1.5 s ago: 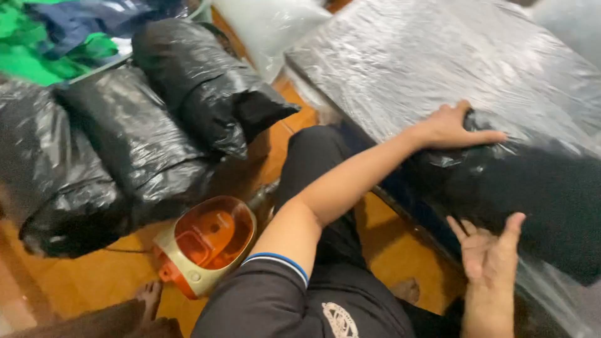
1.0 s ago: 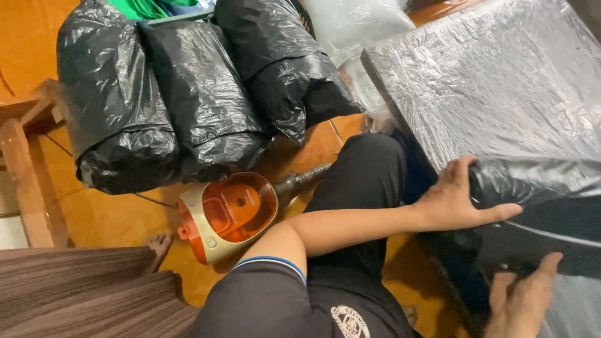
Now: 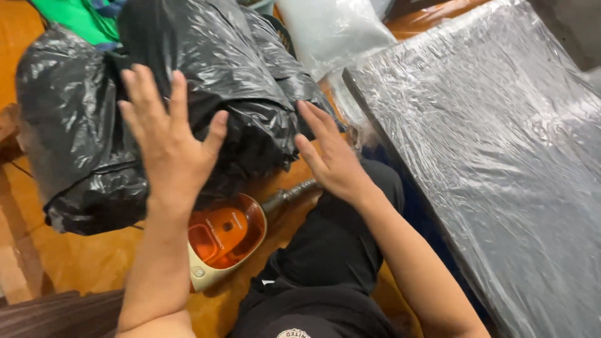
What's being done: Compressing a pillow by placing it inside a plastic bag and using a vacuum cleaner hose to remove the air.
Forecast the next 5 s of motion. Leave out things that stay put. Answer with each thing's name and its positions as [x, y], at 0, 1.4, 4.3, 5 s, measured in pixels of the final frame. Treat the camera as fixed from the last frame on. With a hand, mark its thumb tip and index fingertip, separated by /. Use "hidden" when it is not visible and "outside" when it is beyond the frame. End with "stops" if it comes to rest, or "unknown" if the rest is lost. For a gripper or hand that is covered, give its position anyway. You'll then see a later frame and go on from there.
left hand: [228, 115]/[181, 71] outside/[595, 184] [598, 155]/outside outside/[538, 156]
right hand: [299, 141]/[300, 105] [562, 286]/[582, 281] outside outside

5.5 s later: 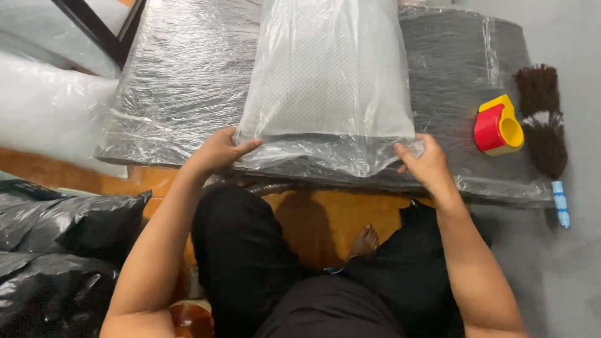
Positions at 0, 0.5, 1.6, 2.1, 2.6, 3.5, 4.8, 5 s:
white pillow in clear plastic bag: [329, 61] [343, 63] [348, 51] [389, 9] [360, 76] [350, 81] [352, 76] [342, 80]
left hand: [262, 141]/[244, 138] [244, 156]/[249, 123] [278, 116]/[265, 80] outside [322, 30]/outside [286, 150]/[279, 143] [248, 187]/[266, 177] [281, 188]/[298, 182]
right hand: [398, 146]/[415, 138] [437, 172]/[443, 156] [437, 127]/[442, 120] unknown

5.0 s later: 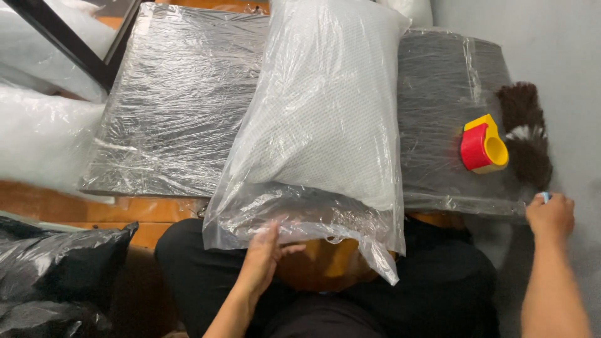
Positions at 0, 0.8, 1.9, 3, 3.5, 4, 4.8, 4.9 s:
white pillow in clear plastic bag: [324, 108] [326, 101] [299, 106] [296, 91] [303, 97] [290, 97] [300, 81] [300, 81]
feather duster with blue handle: [526, 136] [285, 180] [441, 68] [410, 49] [435, 41] [390, 22] [242, 81] [201, 137]
left hand: [270, 224]/[287, 215] [271, 225]/[287, 223] [228, 164]/[195, 137] [259, 170]/[252, 113] [241, 108]/[197, 72] [235, 78]/[185, 65] [151, 91]/[143, 103] [146, 99]/[141, 115]
right hand: [541, 196]/[551, 200] [399, 213]/[393, 188] [429, 147]/[435, 144] [436, 139]/[442, 132] [455, 117]/[456, 121] [433, 103]/[437, 92] [343, 173]/[343, 146] [336, 187]/[333, 167]

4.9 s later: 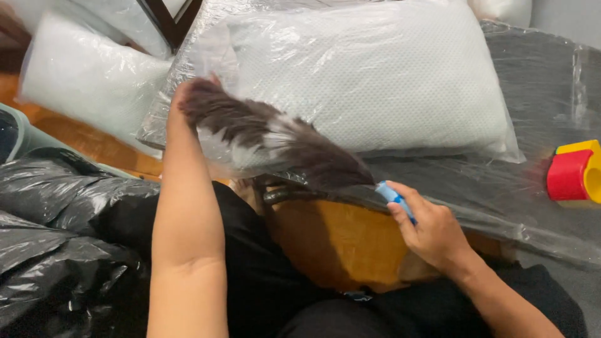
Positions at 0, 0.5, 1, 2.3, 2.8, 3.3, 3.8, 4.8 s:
white pillow in clear plastic bag: [366, 83] [366, 83] [355, 90] [366, 110] [350, 122] [344, 114] [340, 118] [345, 113]
feather duster with blue handle: [282, 136] [261, 162] [372, 82] [559, 72] [404, 89] [445, 69] [443, 42] [432, 55]
left hand: [211, 81]/[203, 96] [196, 80]/[189, 90] [231, 63]/[207, 55] [296, 78]/[266, 90] [315, 87]/[282, 97] [301, 70]/[277, 63] [297, 71]/[273, 67] [292, 53]/[270, 72]
right hand: [396, 206]/[395, 182] [371, 219]/[370, 202] [426, 189]/[436, 180] [553, 162]/[558, 168] [425, 216]/[426, 210] [489, 167]/[500, 179] [470, 146]/[468, 160] [433, 151]/[439, 167]

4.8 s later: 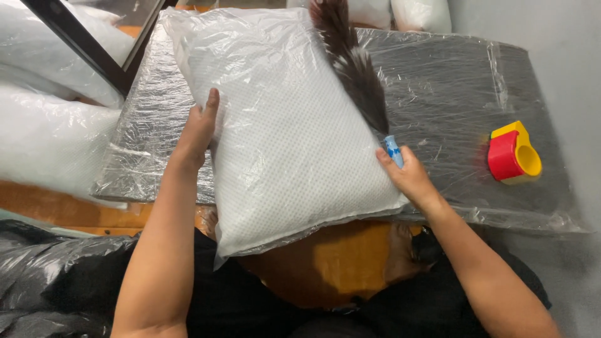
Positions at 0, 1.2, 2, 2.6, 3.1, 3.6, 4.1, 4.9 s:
white pillow in clear plastic bag: [286, 131] [287, 122] [295, 129] [298, 122] [296, 123] [326, 94] [348, 94] [368, 107]
feather duster with blue handle: [352, 66] [337, 2] [294, 103] [571, 84] [532, 105] stops
left hand: [219, 85]/[207, 104] [208, 70]/[239, 87] [222, 124]/[222, 131] [237, 117]/[212, 110] [248, 117]/[218, 116] [334, 227]/[345, 198] [260, 124]/[231, 107] [311, 132]/[293, 130]
right hand: [375, 152]/[387, 165] [392, 104]/[385, 128] [410, 128]/[414, 121] [592, 157]/[598, 148] [362, 244]/[360, 226] [467, 137]/[494, 110] [424, 125]/[420, 132] [430, 135]/[436, 140]

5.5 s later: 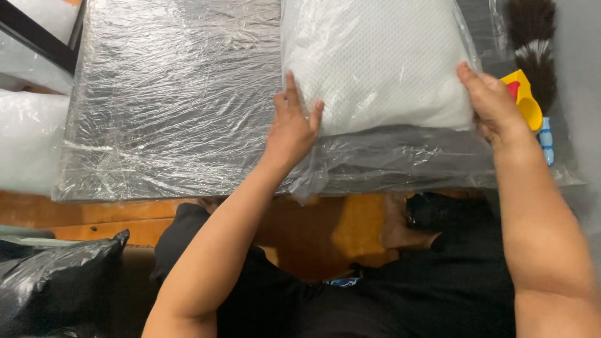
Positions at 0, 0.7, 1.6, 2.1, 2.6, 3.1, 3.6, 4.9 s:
white pillow in clear plastic bag: [376, 52] [249, 68] [308, 70] [305, 69] [307, 75] [306, 72] [297, 74] [307, 90]
feather duster with blue handle: [533, 54] [533, 54] [533, 54] [539, 55] [587, 35] [308, 134] [315, 148] [252, 51]
left hand: [321, 104]/[283, 76] [207, 53]/[223, 56] [184, 67]/[210, 88] [210, 131]/[188, 115] [229, 172]/[195, 122] [193, 182]/[183, 134] [168, 149]/[172, 143] [296, 151]/[247, 95]
right hand: [467, 66]/[457, 76] [255, 96]/[235, 29] [385, 111]/[395, 101] [547, 139]/[561, 132] [591, 117]/[596, 122] [436, 149]/[434, 130] [434, 164]/[428, 158] [379, 39]/[386, 25]

